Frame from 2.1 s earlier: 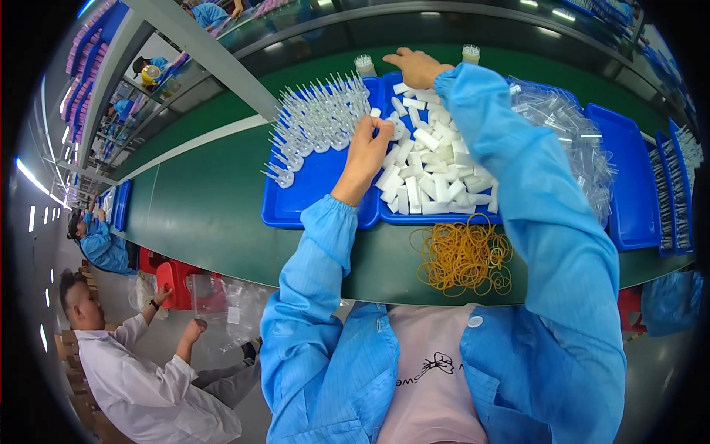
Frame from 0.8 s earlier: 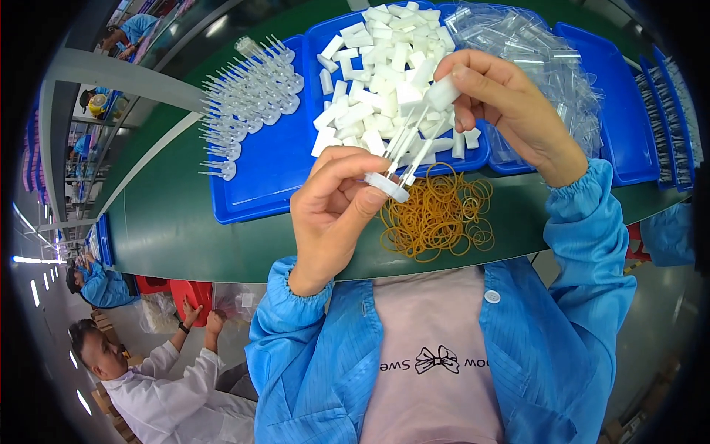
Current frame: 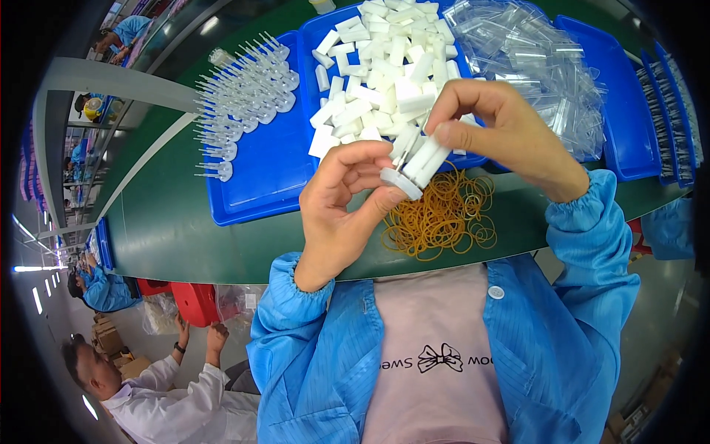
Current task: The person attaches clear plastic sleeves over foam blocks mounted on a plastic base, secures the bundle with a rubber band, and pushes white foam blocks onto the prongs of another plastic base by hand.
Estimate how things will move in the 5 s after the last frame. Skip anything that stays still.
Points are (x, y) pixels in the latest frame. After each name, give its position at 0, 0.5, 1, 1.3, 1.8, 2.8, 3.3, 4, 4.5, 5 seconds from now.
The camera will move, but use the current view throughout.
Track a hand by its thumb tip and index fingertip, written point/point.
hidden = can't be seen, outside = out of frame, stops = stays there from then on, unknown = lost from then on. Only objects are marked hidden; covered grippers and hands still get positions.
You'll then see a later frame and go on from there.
pronged plastic base: (401, 184) (397, 181) (388, 181) (390, 183) (393, 189) (378, 180) (376, 180) (377, 182) (381, 184) (387, 192)
white foam block: (427, 159) (417, 152) (405, 151) (410, 158) (417, 172) (391, 155) (390, 155) (390, 157) (395, 158) (402, 167)
white foam block: (415, 103) (415, 101) (421, 104) (430, 102) (437, 124) (400, 149) (399, 150) (399, 150) (404, 151) (411, 157)
white foam block: hidden hidden hidden hidden hidden hidden (405, 95) (394, 77) (392, 95) (398, 116)
left hand: (399, 192)/(390, 149) (398, 191)/(394, 161) (381, 186)/(381, 161) (383, 184)/(392, 163) (381, 192)/(402, 171) (372, 184)/(363, 159) (369, 184)/(367, 164) (368, 185)/(367, 166) (370, 187)/(368, 168) (379, 193)/(383, 176)
right hand: (437, 137)/(436, 137) (433, 104)/(430, 94) (437, 106)/(433, 93) (445, 103)/(440, 90) (449, 108)/(440, 103) (420, 84)/(415, 74) (402, 101)/(406, 82) (398, 72)/(385, 68) (393, 82)/(377, 86) (394, 88)/(385, 94)

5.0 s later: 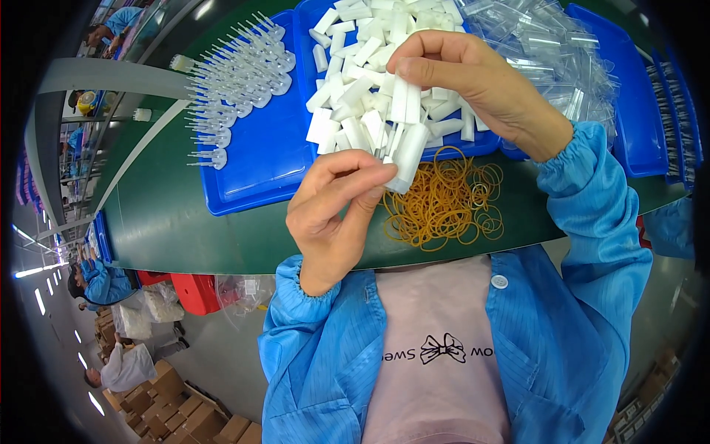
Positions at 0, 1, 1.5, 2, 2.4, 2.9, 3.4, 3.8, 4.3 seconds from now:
pronged plastic base: (393, 182) (321, 163) (331, 180) (347, 179) (355, 184) (353, 183) (362, 187) (351, 178) (361, 177)
white foam block: (406, 100) (323, 130) (341, 146) (359, 148) (368, 152) (371, 150) (378, 159) (380, 161) (390, 162)
white foam block: hidden (357, 74) (346, 92) (344, 108) (351, 122) (356, 116) (362, 128) (360, 143) (370, 145)
left hand: (384, 183)/(389, 165) (317, 168)/(302, 152) (320, 179)/(314, 162) (338, 179)/(335, 163) (348, 190)/(339, 169) (352, 190)/(306, 154) (351, 195)/(349, 188) (348, 175)/(322, 154) (358, 178)/(333, 160)
right hand: (403, 69)/(391, 75) (365, 81)/(352, 69) (361, 93)/(349, 82) (357, 99)/(342, 90) (356, 98)/(335, 87) (358, 103)/(334, 69) (364, 108)/(350, 101) (377, 147)/(373, 128) (387, 130)/(380, 124)

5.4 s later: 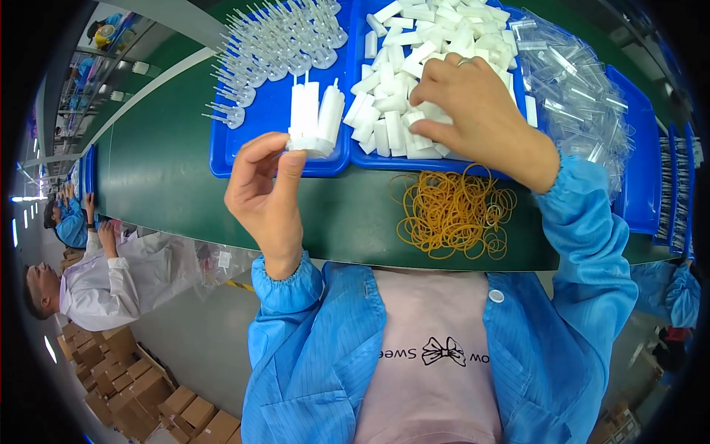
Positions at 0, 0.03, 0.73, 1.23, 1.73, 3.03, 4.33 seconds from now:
pronged plastic base: (311, 147) (308, 146) (421, 187) (424, 191) (431, 200) (406, 184) (427, 179)
white foam block: (331, 114) (328, 115) (440, 156) (443, 163) (456, 178) hidden hidden
white foam block: (304, 109) (302, 109) (404, 144) (409, 148) (420, 154) hidden hidden
white foam block: (434, 113) (433, 116) (435, 82) (441, 110) (440, 164) hidden hidden
left hand: (305, 152)/(290, 138) (301, 151)/(285, 137) (404, 198)/(415, 180) (405, 200)/(419, 185) (426, 216)/(424, 200) (384, 157)/(393, 125) (401, 156)/(416, 130)
right hand: (421, 118)/(424, 102) (419, 123)/(421, 106) (439, 60)/(422, 51) (439, 82)/(432, 85) (443, 144)/(458, 131) (480, 169)/(485, 163) (567, 124)/(570, 85)

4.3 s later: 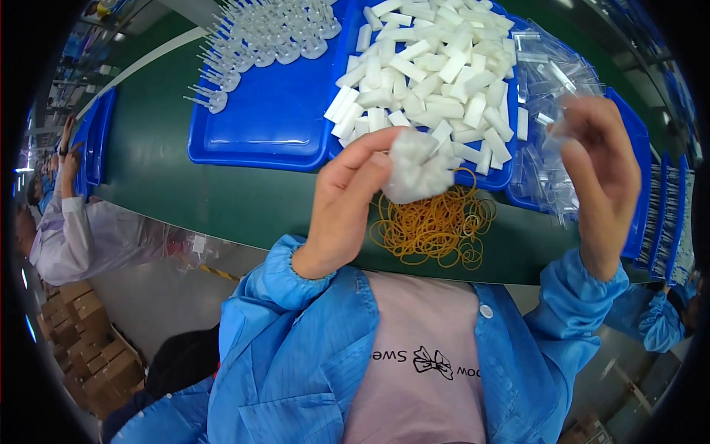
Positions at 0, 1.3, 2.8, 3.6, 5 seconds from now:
pronged plastic base: (408, 183) (419, 196) hidden hidden (406, 179)
clear plastic sleeve: (557, 133) (501, 238) (518, 199) (491, 193) (500, 184)
left hand: (383, 157)/(404, 131) (431, 206)/(439, 156) (439, 207)/(442, 173) (429, 212)/(430, 211) (420, 212)/(399, 144)
right hand: (566, 146)/(575, 105) (461, 233)/(472, 201) (541, 185)/(559, 157) (478, 171)/(510, 141) (523, 190)/(533, 167)

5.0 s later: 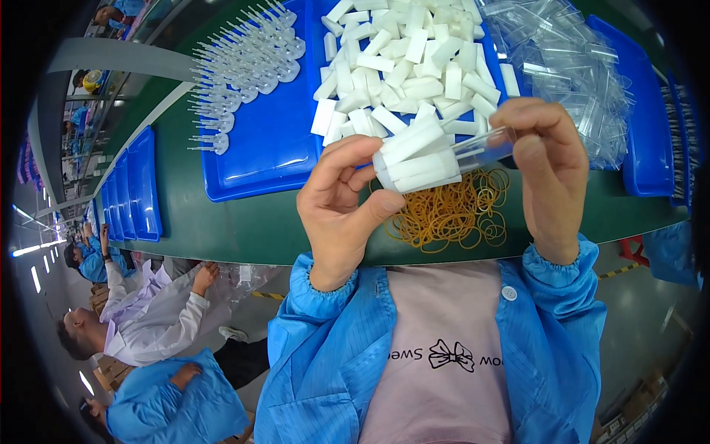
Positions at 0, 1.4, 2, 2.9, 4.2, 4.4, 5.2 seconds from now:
pronged plastic base: (385, 172) (363, 166) (340, 164) (337, 167) (330, 172) (341, 167) (368, 182)
clear plastic sleeve: (479, 150) (395, 139) (356, 134) (353, 139) (345, 146) (367, 144) hidden
clear plastic sleeve: hidden hidden hidden hidden hidden (539, 8) (501, 127)
left hand: (406, 201)/(371, 141) (384, 188)/(327, 117) (356, 168)/(308, 112) (351, 176)/(310, 118) (334, 180)/(311, 133) (359, 183)/(326, 135) (401, 207)/(374, 163)
right hand: (505, 149)/(511, 121) (519, 99)/(507, 70) (518, 82)/(512, 65) (515, 76)/(515, 68) (548, 48)/(542, 34) (549, 26)/(542, 1) (517, 125)/(517, 73)

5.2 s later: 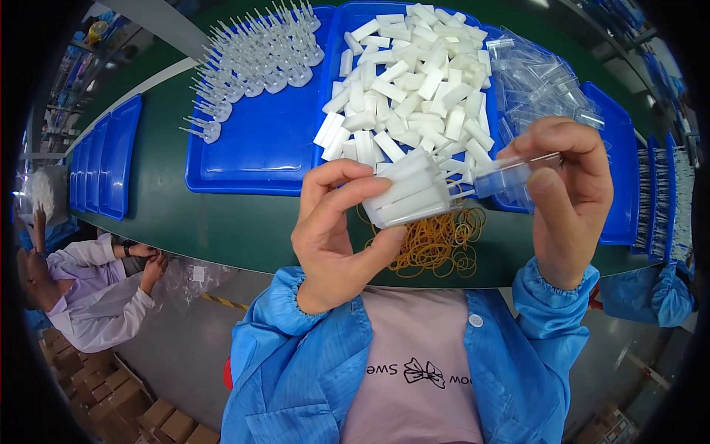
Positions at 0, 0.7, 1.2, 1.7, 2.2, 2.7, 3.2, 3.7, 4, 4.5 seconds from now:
pronged plastic base: (375, 202) (385, 198) (394, 204) (393, 204) (384, 204) (383, 194) (410, 204) (420, 220) (420, 217) (413, 211)
clear plastic sleeve: (513, 175) (448, 175) (450, 190) (447, 192) (436, 192) (433, 181) (444, 172) (452, 182) (452, 179) (443, 174)
clear plastic sleeve: hidden hidden hidden hidden hidden hidden (509, 195) (467, 223) (466, 220) (461, 220)
left hand: (399, 230)/(388, 185) (403, 220)/(393, 173) (404, 214)/(408, 179) (409, 215)/(409, 180) (404, 205)/(403, 183) (412, 209)/(392, 159) (413, 230)/(400, 170) (423, 243)/(409, 185) (423, 242)/(410, 185) (411, 237)/(402, 178)
right hand: (526, 176)/(534, 135) (486, 182)/(490, 161) (493, 194)/(493, 189) (486, 201)/(490, 193) (472, 204)/(471, 198) (482, 182)/(478, 159) (521, 200)/(531, 182) (493, 242)/(507, 221) (491, 238)/(504, 217) (502, 208)/(491, 166)

